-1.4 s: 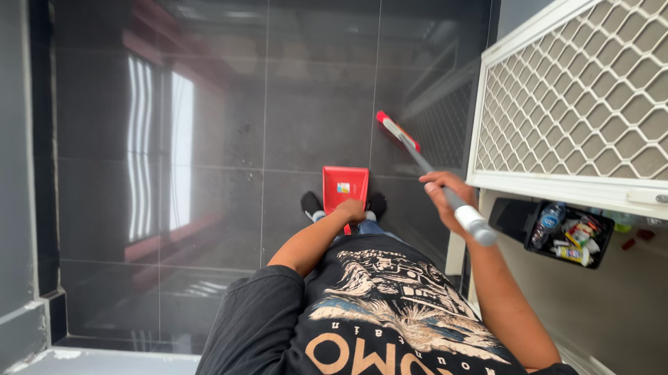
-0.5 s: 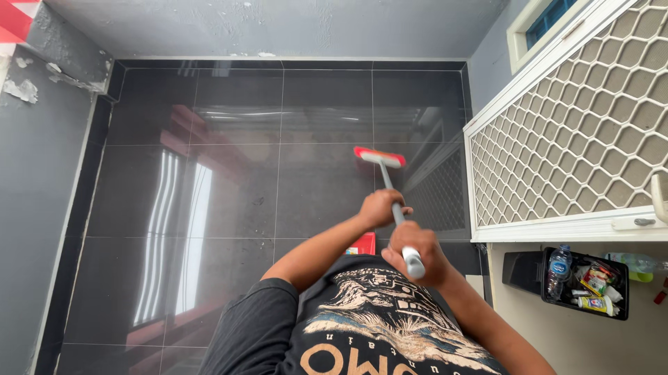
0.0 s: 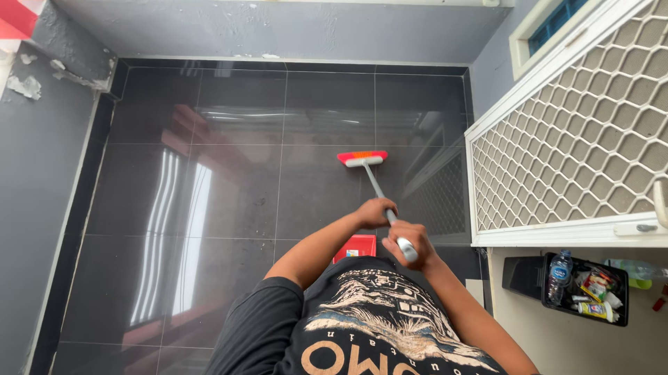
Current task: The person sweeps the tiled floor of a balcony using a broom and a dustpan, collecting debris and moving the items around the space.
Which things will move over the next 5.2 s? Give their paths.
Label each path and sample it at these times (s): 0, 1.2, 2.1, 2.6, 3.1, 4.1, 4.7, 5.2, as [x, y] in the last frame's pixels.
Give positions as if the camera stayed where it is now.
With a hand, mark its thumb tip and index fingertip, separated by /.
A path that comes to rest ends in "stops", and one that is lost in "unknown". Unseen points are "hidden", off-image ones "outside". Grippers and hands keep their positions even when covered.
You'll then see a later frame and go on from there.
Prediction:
red broom with gray handle: [378, 191] [363, 201] [345, 183] [350, 219] [329, 184] [316, 190] [338, 213] [318, 226]
left hand: [391, 224]/[395, 215] [389, 230]/[389, 219] [363, 215]/[366, 203] [385, 242]/[378, 237] [357, 206]/[350, 201] [340, 209]/[338, 205] [380, 229]/[371, 226] [323, 233]/[323, 228]
right hand: [385, 241]/[396, 245] [392, 244]/[395, 245] [352, 239]/[360, 239] [379, 257]/[388, 263] [350, 237]/[355, 232] [340, 234]/[341, 231] [387, 248]/[387, 249] [352, 226]/[351, 236]

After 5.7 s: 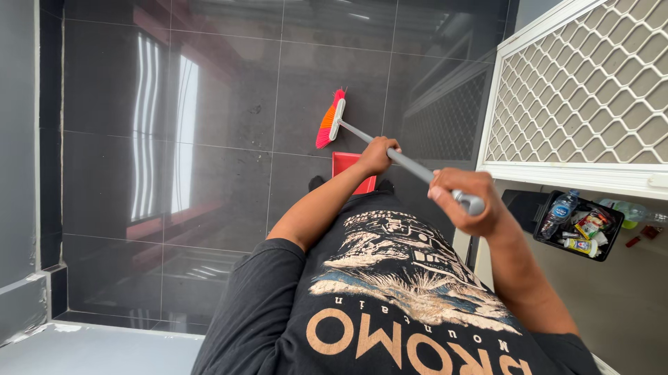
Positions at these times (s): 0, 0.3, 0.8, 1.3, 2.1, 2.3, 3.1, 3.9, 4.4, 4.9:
red broom with gray handle: [395, 155] [377, 150] [405, 162] [419, 144] [422, 173] [416, 179] [401, 170] [341, 149] [290, 155] [258, 164]
red plastic dustpan: [352, 172] [352, 172] [352, 172] [352, 172] [352, 172] [352, 172] [351, 176] [310, 160] [266, 160] [264, 171]
left hand: [399, 150]/[397, 151] [371, 151]/[375, 150] [399, 163]/[402, 161] [413, 155]/[411, 147] [421, 178]/[419, 173] [413, 182]/[410, 178] [367, 213]/[365, 207] [297, 194]/[297, 192] [248, 192]/[249, 190] [233, 200]/[237, 196]
right hand: [438, 189]/[438, 198] [441, 197]/[437, 205] [450, 202]/[444, 202] [460, 182]/[456, 183] [470, 211]/[465, 215] [462, 215]/[460, 226] [417, 186]/[417, 184] [345, 158]/[344, 163] [292, 159]/[294, 163] [262, 170]/[263, 175]

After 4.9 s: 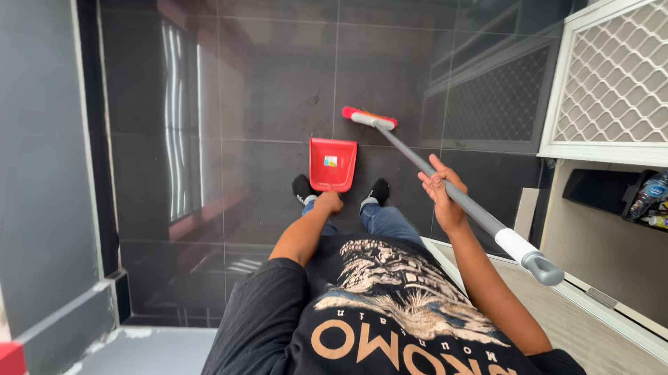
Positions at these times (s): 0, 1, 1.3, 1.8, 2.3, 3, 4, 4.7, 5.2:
red broom with gray handle: [428, 169] [368, 173] [308, 150] [247, 129] [355, 136] [363, 126] [329, 127] [373, 132] [341, 127]
left hand: [340, 202]/[339, 197] [379, 159]/[374, 156] [328, 133]/[319, 138] [265, 133]/[263, 126] [372, 138]/[370, 138] [389, 148]/[389, 133] [346, 167]/[334, 165] [367, 174]/[360, 171] [345, 188]/[331, 184]
right hand: [438, 176]/[431, 180] [364, 206]/[366, 203] [345, 217]/[348, 188] [270, 153]/[273, 152] [389, 164]/[388, 169] [357, 135]/[361, 126] [317, 127]/[319, 125] [360, 122]/[373, 124] [332, 118]/[344, 117]

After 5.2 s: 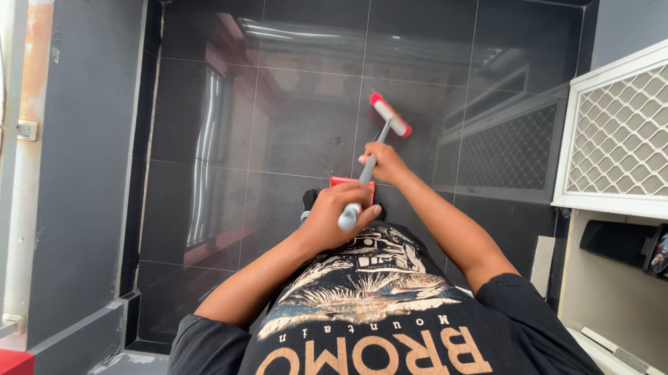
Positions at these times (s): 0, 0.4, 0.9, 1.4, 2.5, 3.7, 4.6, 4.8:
red broom with gray handle: [371, 164] [371, 140] [361, 160] [356, 155] [356, 143] [320, 148] [373, 164] [366, 156]
left hand: [377, 211]/[365, 206] [372, 194]/[362, 190] [398, 222]/[387, 221] [381, 214]/[375, 213] [386, 164]/[379, 161] [330, 151]/[328, 147] [373, 171]/[374, 164] [372, 159]/[367, 158]
right hand: [359, 158]/[370, 157] [350, 162]/[359, 157] [357, 180]/[358, 175] [358, 172]/[357, 162] [366, 210]/[370, 214] [333, 169]/[338, 175] [403, 206]/[405, 216] [390, 189]/[386, 194]

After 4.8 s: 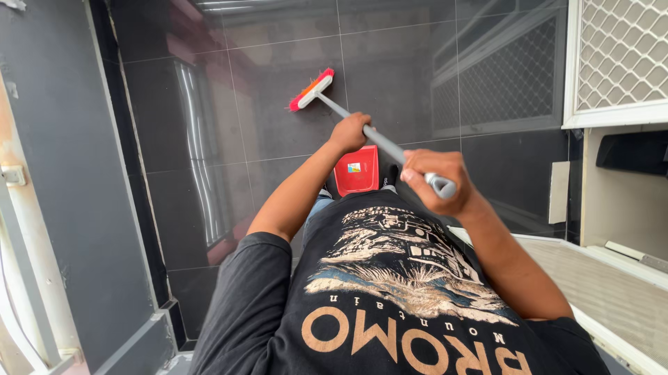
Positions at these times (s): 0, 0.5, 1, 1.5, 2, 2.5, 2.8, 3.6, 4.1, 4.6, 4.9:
red broom with gray handle: [369, 132] [420, 177] [410, 157] [402, 161] [384, 154] [383, 140] [384, 132] outside outside outside outside
red plastic dustpan: [356, 170] [356, 170] [356, 170] [356, 170] [356, 170] [344, 169] [341, 170] [251, 118] [220, 52] [202, 2] outside
left hand: [374, 129]/[368, 129] [413, 185]/[418, 183] [406, 164]/[410, 154] [400, 168]/[402, 162] [381, 160]/[360, 142] [375, 204]/[371, 192] [378, 197]/[371, 199] [290, 131]/[288, 137] [263, 59]/[267, 61] outside outside
right hand: [408, 172]/[405, 177] [498, 220]/[491, 238] [449, 195]/[444, 208] [457, 219]/[450, 230] [414, 191]/[415, 194] [410, 153]/[413, 157] [408, 139]/[407, 134] outside outside outside outside

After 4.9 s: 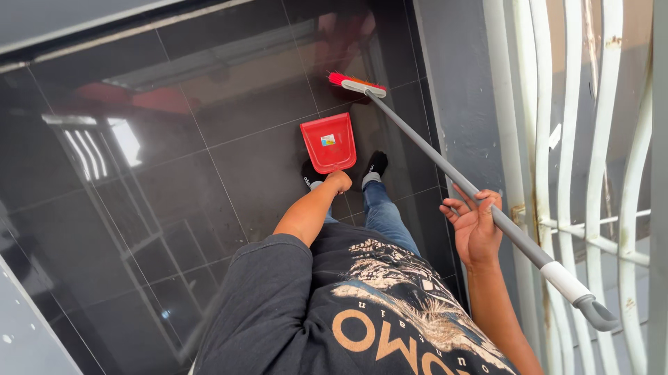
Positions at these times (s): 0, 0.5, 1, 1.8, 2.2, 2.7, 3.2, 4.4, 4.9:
red broom with gray handle: [455, 176] [472, 131] [430, 110] [300, 71] [363, 93] [280, 86] [231, 103] [389, 88] [376, 64]
left hand: [344, 190]/[341, 195] [361, 167]/[355, 168] [391, 129]/[373, 91] [318, 95]/[306, 70] [369, 107]/[362, 100] [301, 87]/[286, 93] [248, 99]/[242, 96] [390, 103]/[386, 98] [376, 90]/[368, 74]
right hand: [490, 198]/[479, 194] [514, 140]/[503, 143] [460, 113]/[451, 118] [342, 102]/[348, 109] [424, 125]/[430, 137] [381, 126]/[378, 128] [252, 117]/[256, 119] [434, 109]/[435, 110] [397, 93]/[405, 97]

